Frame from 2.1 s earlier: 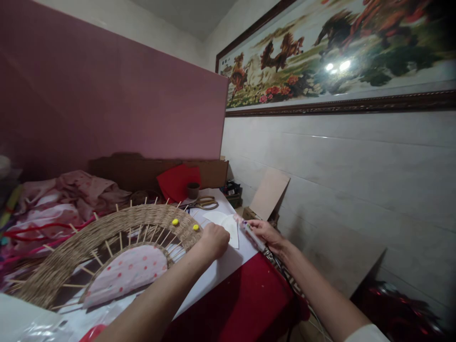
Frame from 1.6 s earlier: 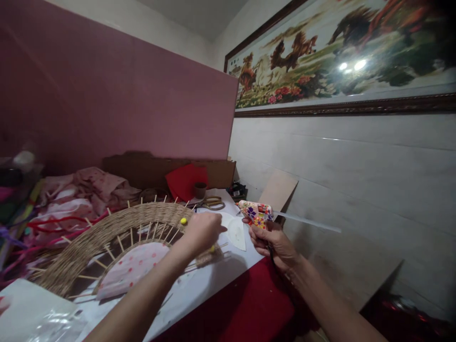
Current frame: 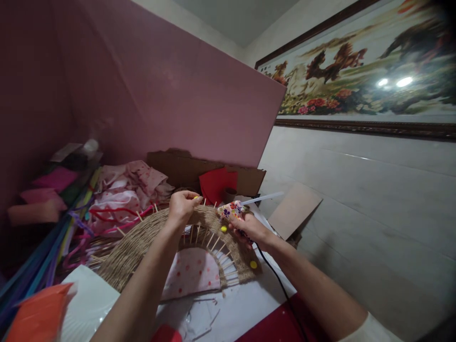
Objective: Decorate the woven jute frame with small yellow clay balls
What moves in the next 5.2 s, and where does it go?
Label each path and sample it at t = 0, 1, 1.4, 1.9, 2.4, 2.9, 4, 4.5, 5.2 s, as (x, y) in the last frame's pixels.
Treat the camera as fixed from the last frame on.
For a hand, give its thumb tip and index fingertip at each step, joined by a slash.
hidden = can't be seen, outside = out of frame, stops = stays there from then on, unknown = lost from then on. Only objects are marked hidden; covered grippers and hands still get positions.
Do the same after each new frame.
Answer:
floral hot glue gun: (233, 212) (231, 212) (231, 211) (233, 210) (240, 203) (248, 198) (281, 247) (269, 245) (270, 247)
small yellow clay ball: (196, 199) (198, 200) (199, 201) (203, 204) (206, 207) (209, 210) hidden hidden hidden
left hand: (204, 197)/(200, 198) (206, 199)/(202, 200) (206, 201)/(203, 201) (207, 201)/(205, 203) (208, 207)/(208, 206) (211, 211)/(210, 208) (211, 207)/(211, 206) (212, 209)/(212, 208) (213, 210)/(217, 208)
right hand: (227, 214)/(232, 227) (226, 214)/(234, 227) (226, 215)/(235, 228) (227, 213)/(232, 225) (236, 206)/(232, 216) (244, 201)/(236, 208) (292, 256)/(280, 243) (278, 256)/(268, 235) (221, 205)/(215, 200)

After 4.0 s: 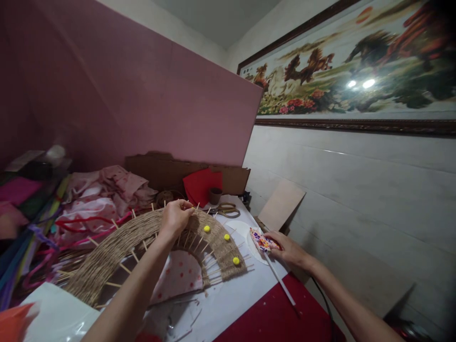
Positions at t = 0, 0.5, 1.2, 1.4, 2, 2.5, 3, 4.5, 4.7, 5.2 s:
floral hot glue gun: (262, 242) (251, 241) (247, 243) stops
right hand: (273, 249)/(262, 238) (260, 250)/(251, 231) (204, 206)/(197, 202) (201, 207)/(196, 202) (199, 208)/(194, 200) (198, 213)/(195, 201) (199, 210)/(195, 202) (198, 207)/(200, 195) (191, 213)/(195, 198) (193, 205)/(195, 200)

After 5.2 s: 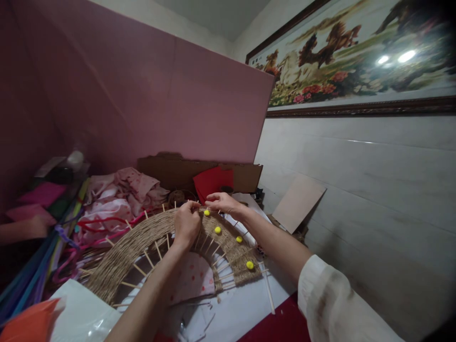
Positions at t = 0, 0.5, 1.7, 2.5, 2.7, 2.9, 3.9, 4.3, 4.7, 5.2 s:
small yellow clay ball: hidden hidden hidden (187, 201) (186, 192) (188, 202) (202, 270) (201, 273) (201, 275) (200, 284)
left hand: (197, 208)/(202, 207) (198, 208)/(202, 207) (201, 209)/(205, 207) (193, 198)/(190, 194) (192, 189)/(189, 188) (195, 180)/(193, 187) (201, 265)/(198, 275) (202, 267)/(202, 271) (205, 278)/(202, 271) (205, 282)/(195, 270)
right hand: (203, 205)/(205, 199) (202, 211)/(204, 200) (208, 217)/(202, 204) (220, 224)/(215, 221) (215, 258)/(209, 257) (224, 239)/(219, 243) (205, 277)/(205, 264) (207, 276)/(201, 277) (205, 280)/(200, 280) (202, 287)/(196, 285)

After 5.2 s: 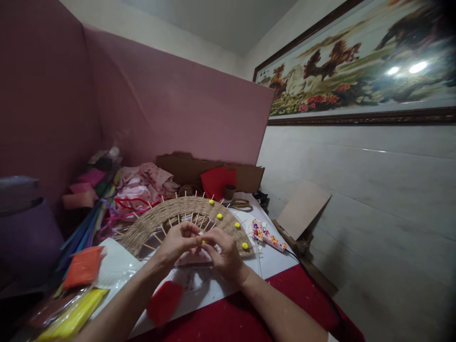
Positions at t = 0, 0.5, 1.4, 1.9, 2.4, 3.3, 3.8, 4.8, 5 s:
small yellow clay ball: (203, 242) (193, 229) hidden hidden hidden (194, 230) hidden hidden (193, 229)
small yellow clay ball: hidden (213, 229) (205, 235) (207, 234) (209, 233) (210, 234) hidden hidden (214, 234)
left hand: (206, 239)/(200, 234) (197, 231)/(196, 227) (208, 234)/(206, 238) (208, 236)/(206, 240) (192, 222)/(189, 226) (198, 228)/(200, 229) (198, 232)/(195, 230) (200, 229)/(198, 231) (197, 224)/(201, 230)
right hand: (204, 244)/(200, 243) (211, 231)/(209, 234) (204, 237)/(207, 237) (204, 236)/(207, 238) (209, 232)/(210, 231) (212, 229)/(210, 237) (206, 237)/(207, 241) (212, 230)/(210, 234) (216, 227)/(210, 234)

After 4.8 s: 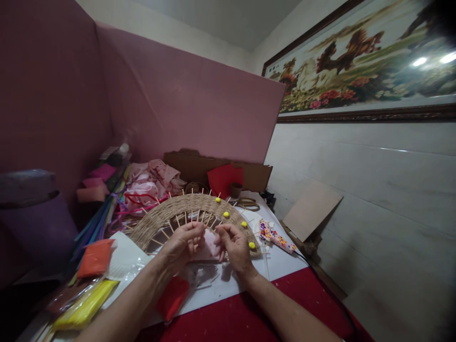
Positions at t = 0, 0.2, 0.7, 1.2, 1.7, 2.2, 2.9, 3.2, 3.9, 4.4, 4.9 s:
small yellow clay ball: hidden (200, 226) hidden hidden hidden hidden hidden hidden hidden (191, 233) (192, 235)
left hand: (207, 226)/(205, 228) (204, 221)/(208, 227) (206, 226)/(205, 230) (205, 223)/(203, 231) (205, 223)/(202, 232) (201, 219)/(199, 227) (189, 216)/(190, 228) (188, 216)/(189, 230) (199, 215)/(201, 223) (202, 217)/(194, 231) (204, 220)/(196, 231)
right hand: (219, 228)/(217, 232) (223, 225)/(216, 231) (211, 237)/(218, 237) (223, 228)/(219, 241) (222, 227)/(220, 234) (220, 226)/(227, 227) (202, 205)/(199, 203) (200, 204)/(198, 204) (199, 223)/(197, 224) (274, 235)/(270, 226) (275, 238)/(272, 229)

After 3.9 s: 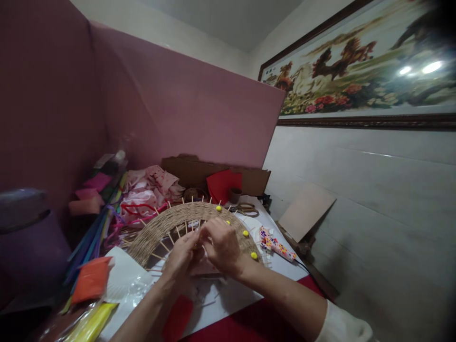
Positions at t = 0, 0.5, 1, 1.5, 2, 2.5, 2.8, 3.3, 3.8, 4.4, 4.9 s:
floral hot glue gun: (272, 243) (269, 240) (270, 239) (274, 237) (277, 237) (276, 234) (288, 224) (298, 217) (244, 213) (218, 213) (214, 214)
left hand: (202, 230)/(204, 237) (206, 232)/(197, 246) (208, 235)/(199, 246) (211, 236)/(203, 249) (233, 244)/(236, 247) (264, 251)/(262, 242) unknown
right hand: (202, 238)/(201, 240) (276, 245)/(271, 235) (276, 247)/(273, 238) (282, 246)/(279, 235) (284, 243)/(276, 228) (283, 238)/(274, 227) (291, 226)/(288, 234) (297, 222)/(294, 229) (240, 225)/(239, 226) (213, 226)/(210, 220) (209, 224)/(207, 223)

